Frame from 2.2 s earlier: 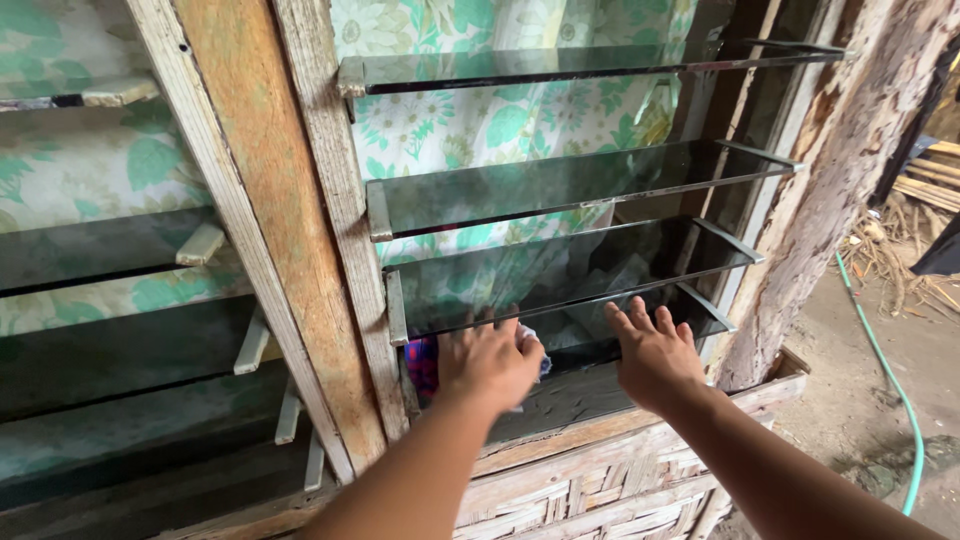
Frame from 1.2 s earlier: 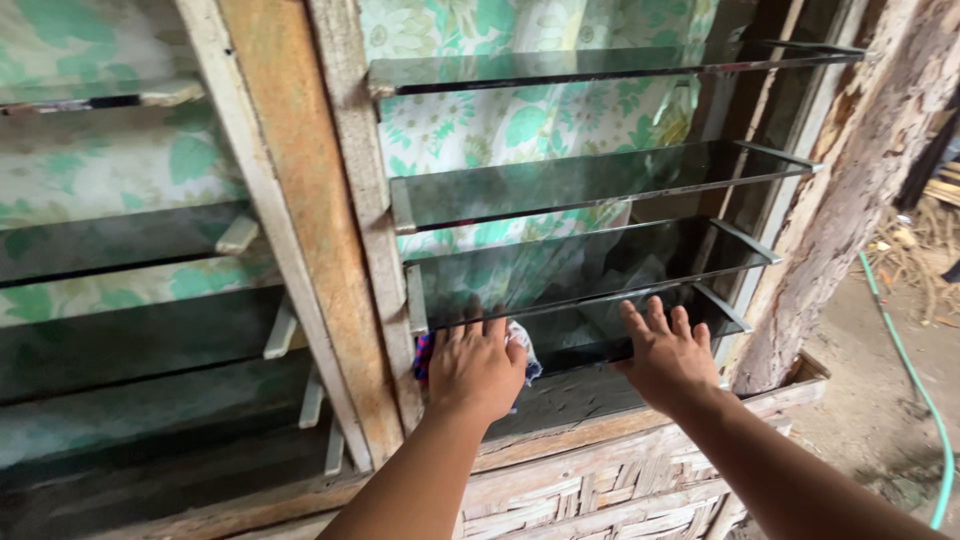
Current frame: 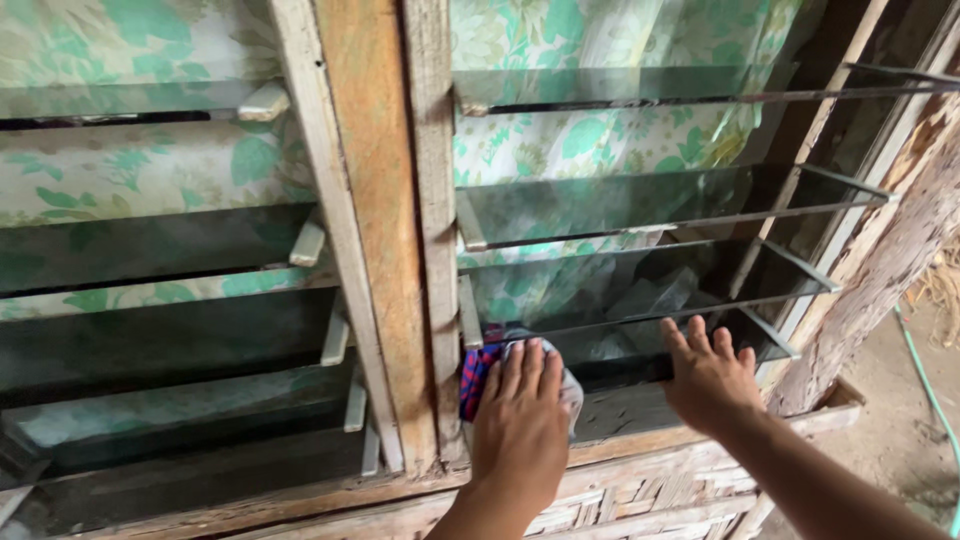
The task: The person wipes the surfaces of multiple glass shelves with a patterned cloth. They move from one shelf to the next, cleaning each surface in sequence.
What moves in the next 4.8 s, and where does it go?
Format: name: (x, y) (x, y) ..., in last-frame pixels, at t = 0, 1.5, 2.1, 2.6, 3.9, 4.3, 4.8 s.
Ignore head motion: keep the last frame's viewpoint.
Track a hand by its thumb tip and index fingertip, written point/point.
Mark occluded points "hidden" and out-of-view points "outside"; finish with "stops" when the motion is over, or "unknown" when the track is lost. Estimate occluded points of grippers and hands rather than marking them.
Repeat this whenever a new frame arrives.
pink, blue and white patterned cloth: (513, 384) (575, 325) (560, 306) (536, 298) (634, 318) (679, 290) (647, 303)
left hand: (571, 400)/(550, 346) (618, 321)/(600, 269) (587, 280)/(548, 239) (541, 263)/(501, 222) (600, 260)/(556, 269) (639, 299)/(547, 252) (604, 334)/(564, 259)
right hand: (660, 375)/(670, 313) (681, 309)/(668, 271) (659, 341)/(649, 276) (537, 302)/(532, 257) (598, 288)/(590, 273) (675, 276)/(674, 248) (646, 288)/(647, 257)

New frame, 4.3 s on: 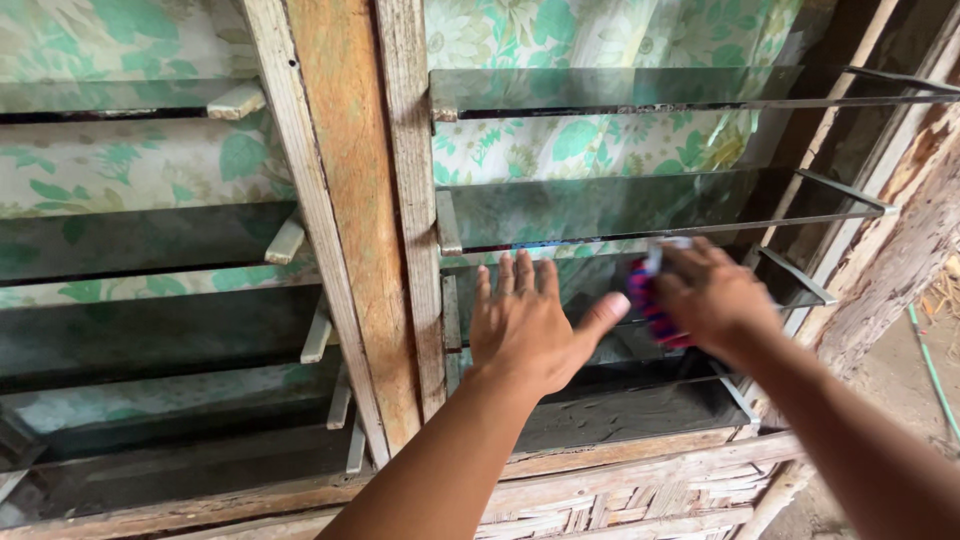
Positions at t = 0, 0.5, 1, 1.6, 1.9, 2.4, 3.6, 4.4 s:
pink, blue and white patterned cloth: (672, 293) (639, 305) (707, 273) (728, 302) (725, 275) (719, 301) (724, 287) (683, 302)
left hand: (624, 301)/(539, 251) (592, 334)/(556, 259) (587, 332)/(554, 258) (585, 333)/(552, 259) (588, 331)/(553, 258) (584, 333)/(549, 259) (589, 327)/(553, 256) (596, 332)/(555, 260)
right hand: (668, 279)/(669, 251) (637, 290)/(641, 259) (702, 261)/(699, 241) (728, 280)/(738, 249) (717, 253)/(717, 232) (713, 291)/(712, 275) (711, 274)/(708, 258) (677, 301)/(667, 291)

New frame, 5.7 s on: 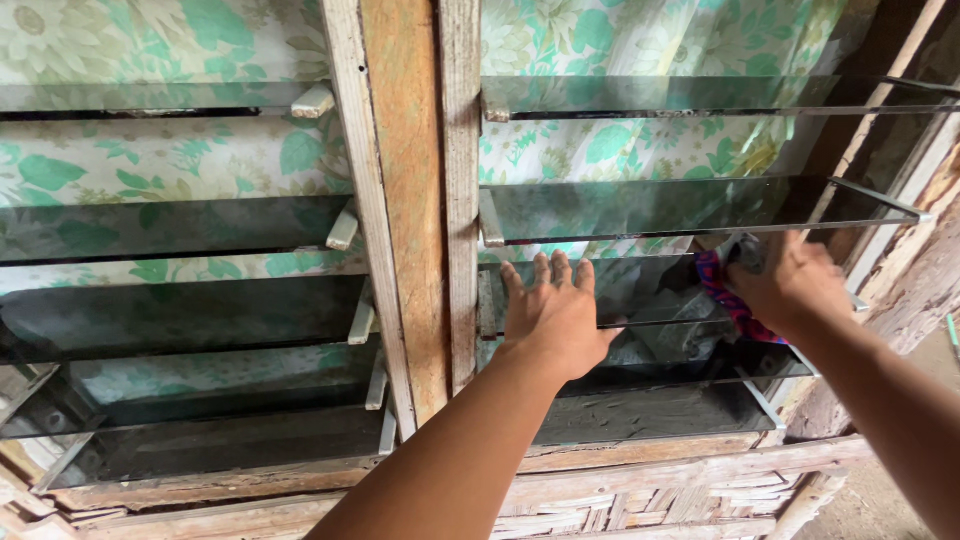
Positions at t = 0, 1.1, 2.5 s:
pink, blue and white patterned cloth: (741, 291) (725, 291) (686, 295)
left hand: (620, 331)/(581, 258) (649, 338)/(576, 258) (651, 339)/(578, 258)
right hand: (731, 271)/(768, 244) (713, 271)/(736, 234) (679, 278)/(698, 246)

